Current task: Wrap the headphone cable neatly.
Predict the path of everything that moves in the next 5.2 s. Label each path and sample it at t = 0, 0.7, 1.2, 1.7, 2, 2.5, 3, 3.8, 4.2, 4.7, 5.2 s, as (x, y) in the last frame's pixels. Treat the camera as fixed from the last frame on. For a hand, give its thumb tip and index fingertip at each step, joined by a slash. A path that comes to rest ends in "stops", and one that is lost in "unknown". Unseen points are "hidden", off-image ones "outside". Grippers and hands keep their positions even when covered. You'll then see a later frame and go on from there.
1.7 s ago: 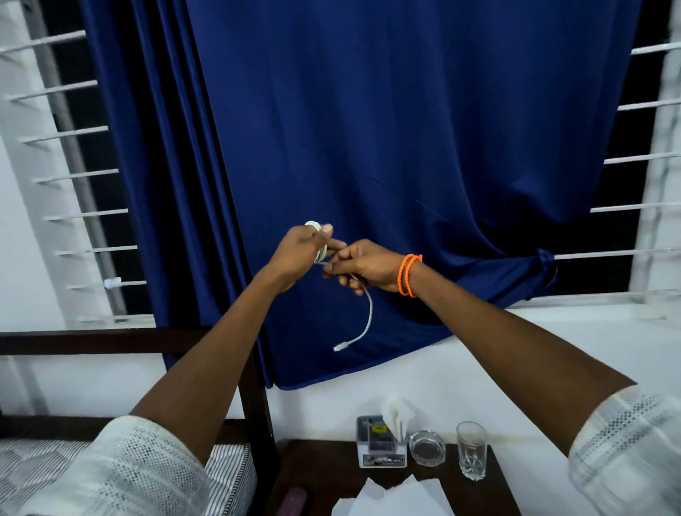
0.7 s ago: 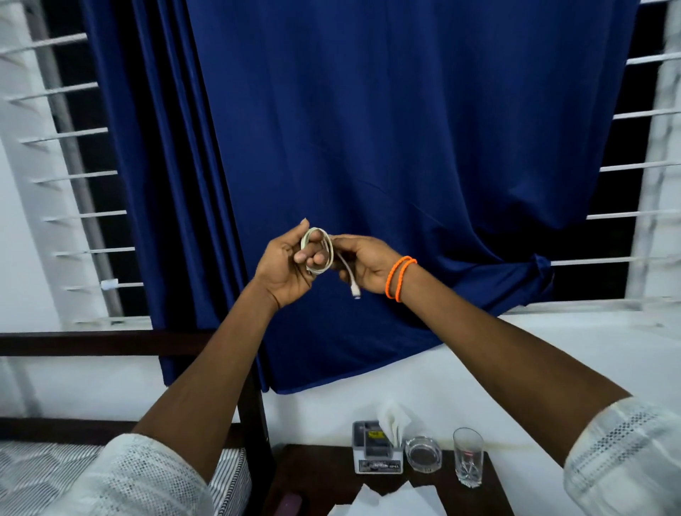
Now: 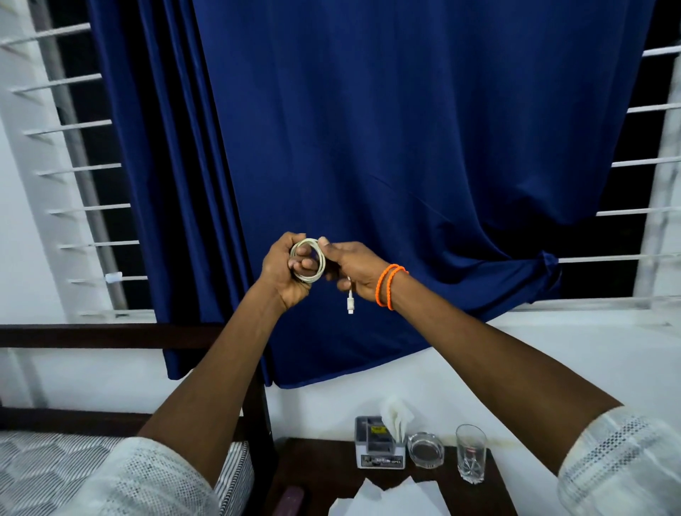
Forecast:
white cable: (308, 261) (320, 262) (308, 263) (311, 259) (306, 258) (312, 256) (319, 257) (318, 270) (316, 267) (327, 271) (320, 267)
left hand: (304, 239)/(301, 252) (311, 249)/(320, 260) (297, 253)/(302, 259) (301, 249)/(307, 256) (298, 253)/(303, 257) (298, 258)/(310, 259) (302, 256)/(311, 257) (304, 269)/(309, 274) (301, 267)/(307, 273) (312, 270)/(319, 275) (308, 269)/(312, 274)
right hand: (321, 237)/(312, 258) (334, 242)/(331, 262) (337, 264)/(332, 273) (330, 286)/(335, 282) (322, 293)/(323, 278) (310, 268)/(315, 270) (317, 266)/(336, 257) (334, 258)/(339, 264) (342, 259)/(343, 264) (350, 267)/(348, 264) (340, 261)/(332, 273)

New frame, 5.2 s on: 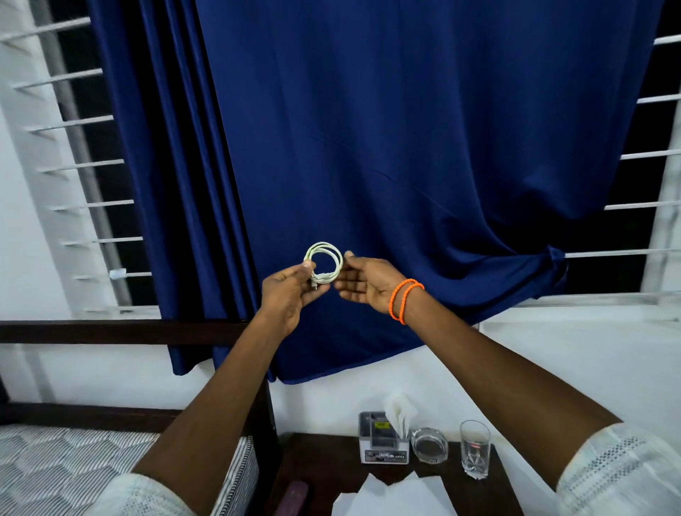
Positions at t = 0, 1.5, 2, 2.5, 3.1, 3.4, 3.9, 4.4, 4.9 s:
white cable: (323, 263) (331, 275) (330, 274) (330, 283) (317, 321) (315, 354) (321, 418) (319, 445) (320, 454)
left hand: (312, 264)/(316, 269) (319, 269)/(329, 277) (337, 282)/(343, 281) (325, 283)/(328, 289) (305, 318)/(310, 328) (301, 357)/(303, 361) (306, 424)/(308, 420) (307, 451)/(309, 446) (314, 459)/(312, 463)
right hand: (343, 256)/(336, 268) (336, 267)/(333, 269) (338, 262)/(336, 271) (336, 260)/(329, 276) (328, 318)/(334, 317) (326, 354)/(330, 349) (335, 423)/(334, 415) (328, 442)/(325, 440) (333, 453)/(327, 450)

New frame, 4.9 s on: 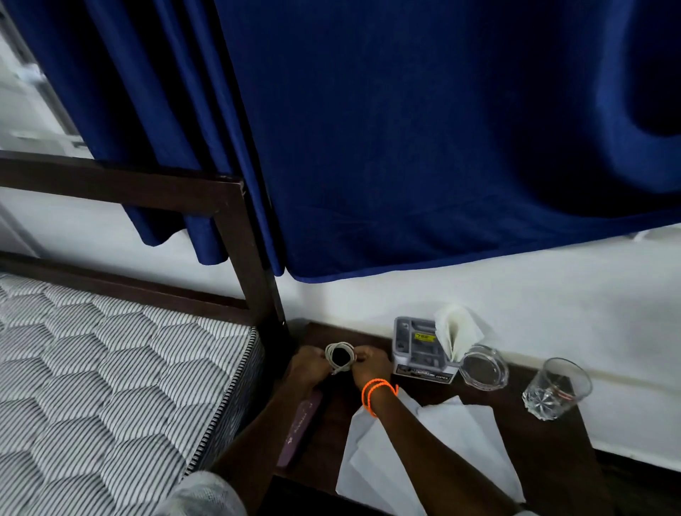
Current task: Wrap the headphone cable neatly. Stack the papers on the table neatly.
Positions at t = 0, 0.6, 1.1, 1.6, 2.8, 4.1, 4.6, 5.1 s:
stack of white paper napkins: (420, 449) (420, 449) (420, 449) (449, 462) (462, 463) (440, 465) (451, 455) (411, 460)
left hand: (333, 366)/(330, 367) (332, 377)/(338, 372) (393, 449)/(396, 443) (422, 458)/(419, 430) (424, 458)/(402, 437) (417, 457)/(409, 449) (401, 448)/(406, 449) (350, 430)/(344, 443)
right hand: (357, 363)/(349, 356) (393, 398)/(393, 388) (477, 463)/(474, 450) (483, 460)/(507, 442) (510, 447)/(515, 445) (461, 459)/(481, 454) (495, 444)/(502, 436) (448, 441)/(451, 427)

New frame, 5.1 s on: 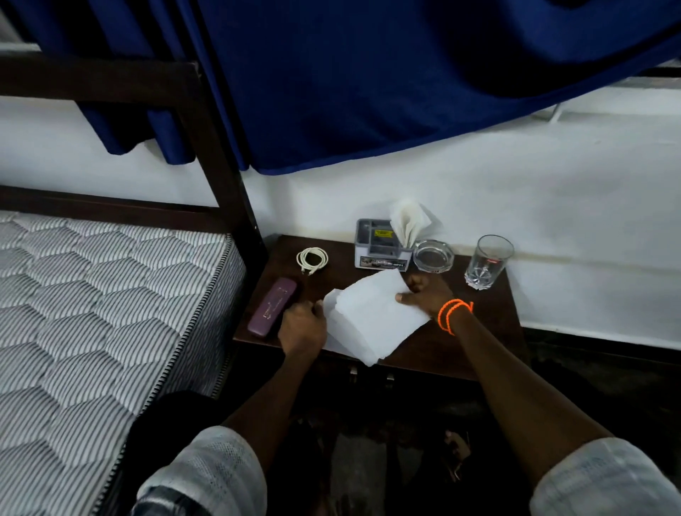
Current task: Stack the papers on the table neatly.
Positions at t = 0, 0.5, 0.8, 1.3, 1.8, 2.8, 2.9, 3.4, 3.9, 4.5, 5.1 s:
stack of white paper napkins: (368, 315) (367, 318) (366, 318) (371, 314) (370, 305) (359, 328) (358, 326) (368, 317) (374, 318) (390, 300) (365, 324)
left hand: (318, 301)/(314, 315) (350, 322)/(329, 321) (347, 333)/(328, 320) (342, 335)/(323, 321) (330, 335)/(323, 328) (325, 330)/(325, 325) (323, 331)/(325, 326) (327, 333)/(320, 321) (329, 334)/(326, 322) (333, 335)/(323, 327) (327, 341)/(325, 337)
right hand: (399, 303)/(402, 294) (383, 308)/(399, 289) (380, 308)/(397, 296) (397, 299)/(405, 287) (390, 303)/(395, 292) (370, 327)/(390, 311) (370, 326)/(390, 307) (396, 314)/(402, 310) (405, 318)/(419, 311) (427, 310)/(436, 309) (384, 322)/(392, 328)

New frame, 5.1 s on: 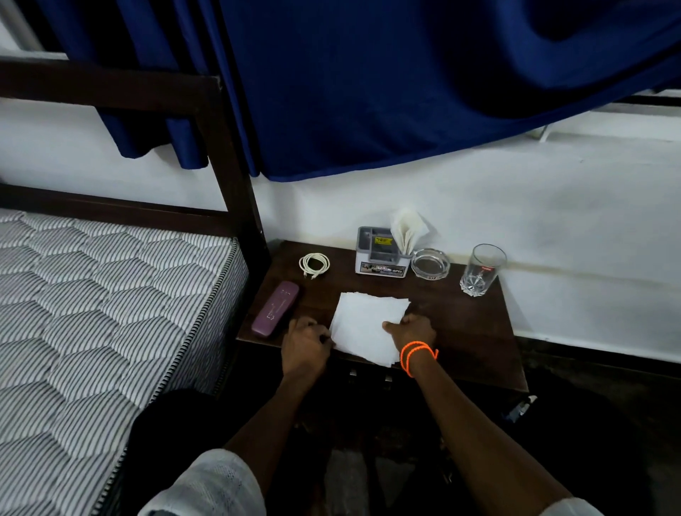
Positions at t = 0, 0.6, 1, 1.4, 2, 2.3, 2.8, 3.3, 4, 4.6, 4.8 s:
stack of white paper napkins: (366, 326) (368, 325) (370, 323) (375, 298) (381, 296) (383, 298) (384, 294) (380, 298) (385, 294) (385, 298) (380, 292)
left hand: (329, 342)/(328, 338) (349, 312)/(335, 314) (353, 323)/(343, 319) (350, 302)/(348, 298) (373, 290)/(351, 272) (376, 261)/(365, 269) (369, 272)/(368, 275) (361, 272)/(363, 279) (370, 297)/(363, 286) (367, 300)/(362, 293) (372, 301)/(360, 293)
right hand: (384, 324)/(393, 330) (382, 329)/(401, 318) (386, 333)/(395, 323) (388, 309)/(389, 296) (397, 311)/(395, 289) (397, 303)/(395, 295) (392, 302)/(397, 284) (390, 305)/(395, 293) (395, 289)/(395, 285) (395, 299)/(399, 293) (391, 302)/(395, 294)

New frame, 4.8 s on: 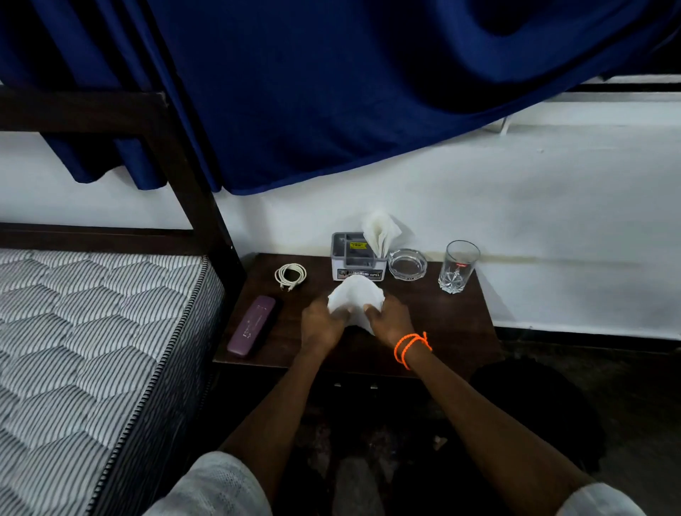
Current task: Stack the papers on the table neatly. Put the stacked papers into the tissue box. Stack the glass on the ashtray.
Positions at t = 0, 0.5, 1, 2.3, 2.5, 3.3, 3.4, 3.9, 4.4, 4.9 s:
stack of white paper napkins: (355, 299) (357, 304) (347, 268) (340, 219) (341, 221) (339, 230) stops
left hand: (348, 309)/(337, 302) (342, 305)/(329, 303) (333, 272)/(326, 285) (332, 221)/(331, 236) (333, 224)/(332, 241) (333, 226)/(325, 226) (334, 223)/(326, 221) (378, 242)/(372, 235) (443, 279)/(434, 271) (456, 283)/(448, 258)
right hand: (368, 308)/(372, 299) (373, 310)/(378, 305) (358, 281)/(360, 278) (348, 228)/(348, 222) (348, 228)/(351, 222) (345, 230)/(353, 229) (348, 230)/(356, 228) (406, 252)/(408, 251) (466, 284)/(469, 285) (455, 282)/(469, 267)

